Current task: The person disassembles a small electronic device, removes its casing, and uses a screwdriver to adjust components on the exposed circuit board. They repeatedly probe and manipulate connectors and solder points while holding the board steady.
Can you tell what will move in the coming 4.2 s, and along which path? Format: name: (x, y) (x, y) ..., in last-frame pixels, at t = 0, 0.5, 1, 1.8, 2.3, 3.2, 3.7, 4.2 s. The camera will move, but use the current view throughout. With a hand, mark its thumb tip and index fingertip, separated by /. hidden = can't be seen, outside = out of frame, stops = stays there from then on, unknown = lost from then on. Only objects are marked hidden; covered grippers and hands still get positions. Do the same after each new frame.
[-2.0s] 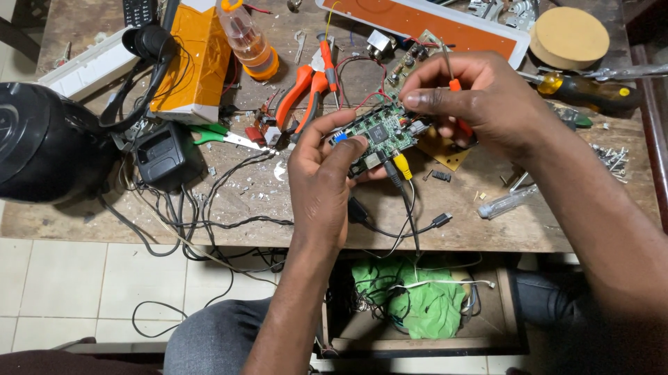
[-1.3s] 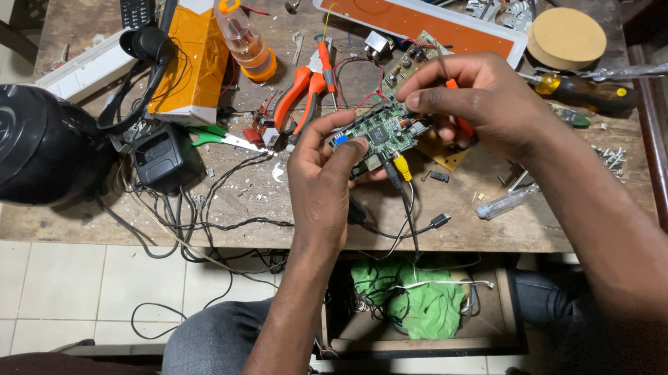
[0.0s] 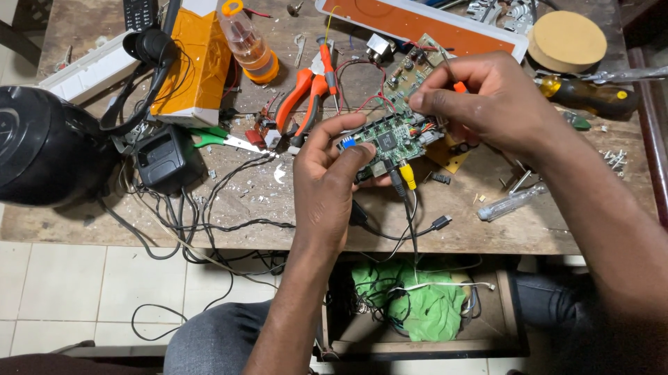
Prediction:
green circuit board device with attached cables: (388, 143) (376, 134) (378, 134) (377, 151) (370, 148) (372, 139) (378, 134) (417, 200)
small orange and grey screwdriver: (461, 91) (454, 103) (451, 104) (421, 129) (406, 121) (423, 117) (437, 106) (456, 131)
left hand: (369, 146)/(365, 120) (356, 141)/(349, 117) (358, 145)/(351, 112) (378, 142)/(368, 129) (379, 141)/(364, 126) (336, 126)/(362, 118) (361, 155)/(361, 111) (433, 233)/(436, 182)
right hand: (409, 104)/(420, 113) (411, 134)/(398, 102) (414, 139)/(397, 102) (404, 181)/(377, 131) (398, 180)/(369, 134) (406, 156)/(375, 116) (416, 141)/(387, 104) (456, 186)/(415, 150)

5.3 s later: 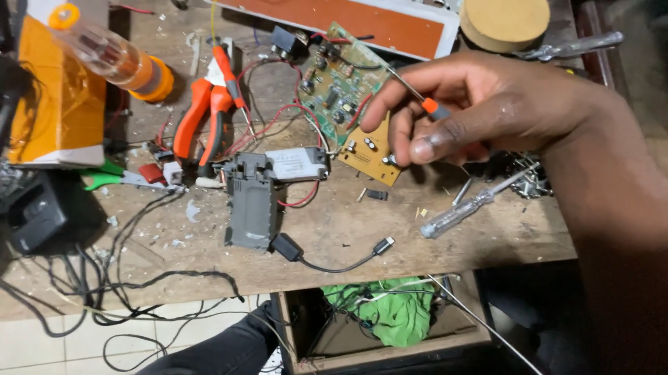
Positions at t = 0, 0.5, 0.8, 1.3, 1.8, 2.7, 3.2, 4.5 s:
small orange and grey screwdriver: (435, 109) (438, 111) (436, 111) (390, 118) (379, 120) (379, 120) (374, 126) (365, 138)
right hand: (421, 151)/(368, 130) (418, 152)/(369, 130) (419, 151)/(370, 129) (367, 158)/(369, 157) (354, 161)/(345, 153) (352, 162)/(358, 161) (348, 164)/(359, 167) (353, 168)/(361, 174)

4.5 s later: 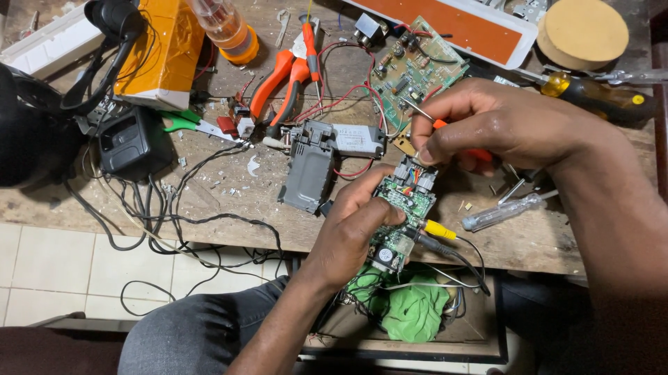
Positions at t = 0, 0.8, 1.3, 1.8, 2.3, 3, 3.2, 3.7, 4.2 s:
green circuit board device with attached cables: (402, 214) (404, 211) (401, 205) (402, 206) (401, 207) (398, 196) (398, 197) (399, 197) (393, 187)
small orange and grey screwdriver: (444, 127) (457, 124) (452, 121) (450, 123) (449, 123) (456, 112) (456, 111) (457, 110) (458, 131)
left hand: (399, 209)/(418, 191) (399, 207)/(419, 190) (400, 202)/(410, 187) (406, 182)/(416, 183) (405, 182)/(413, 187) (431, 216)/(414, 167) (433, 217)/(416, 171) (388, 156)/(420, 161) (352, 137)/(388, 122)
right hand: (425, 154)/(431, 162) (425, 157)/(434, 161) (418, 150)/(406, 151) (419, 154)/(409, 153) (417, 155)/(408, 153) (417, 149)/(416, 139) (421, 153)/(418, 138) (419, 148)/(419, 134) (431, 186)/(385, 141)

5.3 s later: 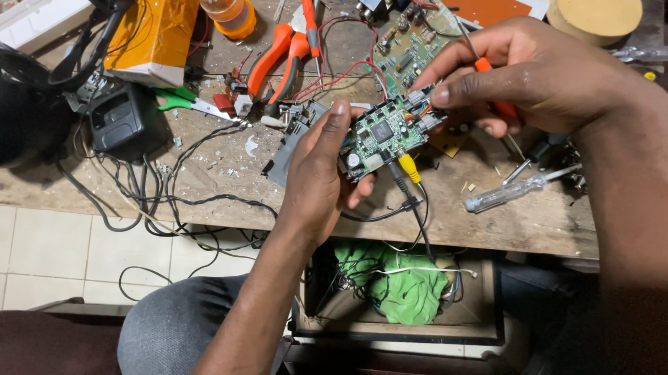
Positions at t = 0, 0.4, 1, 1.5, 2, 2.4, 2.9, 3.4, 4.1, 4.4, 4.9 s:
green circuit board device with attached cables: (389, 130) (386, 130) (390, 137) (396, 140) (397, 141) (394, 146) (396, 148) (397, 152) (401, 155) (400, 152) (397, 145)
small orange and grey screwdriver: (485, 69) (479, 64) (497, 71) (500, 76) (499, 77) (493, 85) (492, 88) (489, 92) (484, 97) (485, 93) (493, 87)
left hand: (344, 104)/(370, 118) (343, 105)/(371, 117) (347, 112)/(373, 119) (367, 148)/(381, 123) (358, 139)/(378, 125) (354, 129)/(372, 128) (367, 128)/(379, 135) (380, 123)/(378, 145) (393, 121)/(369, 150) (390, 120)/(371, 148) (357, 112)/(371, 134)
right hand: (435, 99)/(419, 95) (437, 100)/(422, 95) (455, 107)/(442, 106) (458, 119)/(452, 117) (458, 119)/(457, 116) (458, 130)/(452, 122) (459, 134)/(451, 127) (460, 141)/(447, 129) (453, 148)/(449, 137) (453, 144)/(448, 133) (459, 130)/(453, 123)

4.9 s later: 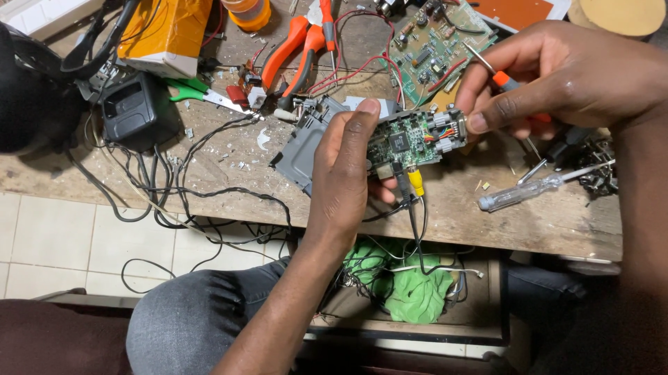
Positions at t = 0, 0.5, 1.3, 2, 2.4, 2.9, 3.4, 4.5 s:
green circuit board device with attached cables: (408, 141) (408, 141) (405, 139) (406, 139) (406, 141) (417, 137) (421, 138) (425, 152)
small orange and grey screwdriver: (507, 83) (514, 82) (508, 82) (504, 79) (501, 86) (515, 82) (518, 84) (517, 98)
left hand: (370, 105)/(382, 128) (349, 104)/(375, 132) (358, 106)/(374, 130) (365, 112)/(378, 129) (366, 110)/(378, 132) (359, 115)/(387, 120) (367, 130)/(392, 119) (375, 131)/(401, 132)
right hand: (471, 127)/(464, 120) (485, 134)/(461, 112) (475, 128)/(453, 112) (469, 123)/(451, 109) (469, 126)/(452, 115) (481, 128)/(465, 113) (483, 132)/(470, 115) (490, 155)/(475, 136)

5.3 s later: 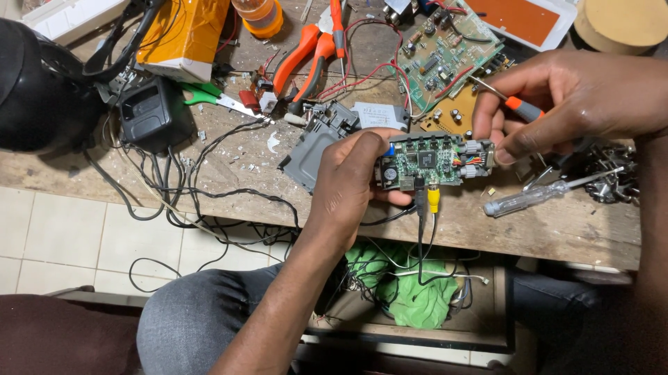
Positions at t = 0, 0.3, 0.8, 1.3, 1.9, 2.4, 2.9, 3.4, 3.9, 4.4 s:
green circuit board device with attached cables: (433, 160) (433, 161) (432, 157) (437, 155) (467, 184) (483, 215) (449, 181) (445, 169) stops
small orange and grey screwdriver: (523, 108) (522, 109) (523, 104) (530, 103) (555, 107) (540, 102) (505, 119) (501, 97) (486, 113) (483, 78)
left hand: (382, 141)/(409, 142) (383, 140)/(412, 142) (386, 138)/(411, 142) (395, 131)/(423, 130) (439, 189)/(460, 150) (452, 216)/(483, 181) (426, 175)/(432, 146) (435, 161)/(423, 136) (449, 178)/(431, 135) (450, 180)/(431, 141)
right hand: (496, 163)/(484, 147) (495, 163)/(484, 148) (492, 148)/(477, 139) (501, 160)/(485, 142) (535, 164)/(499, 144) (501, 146)/(485, 140) (527, 125)/(467, 112) (500, 102)/(490, 93) (495, 105)/(483, 105) (479, 93)/(460, 89)

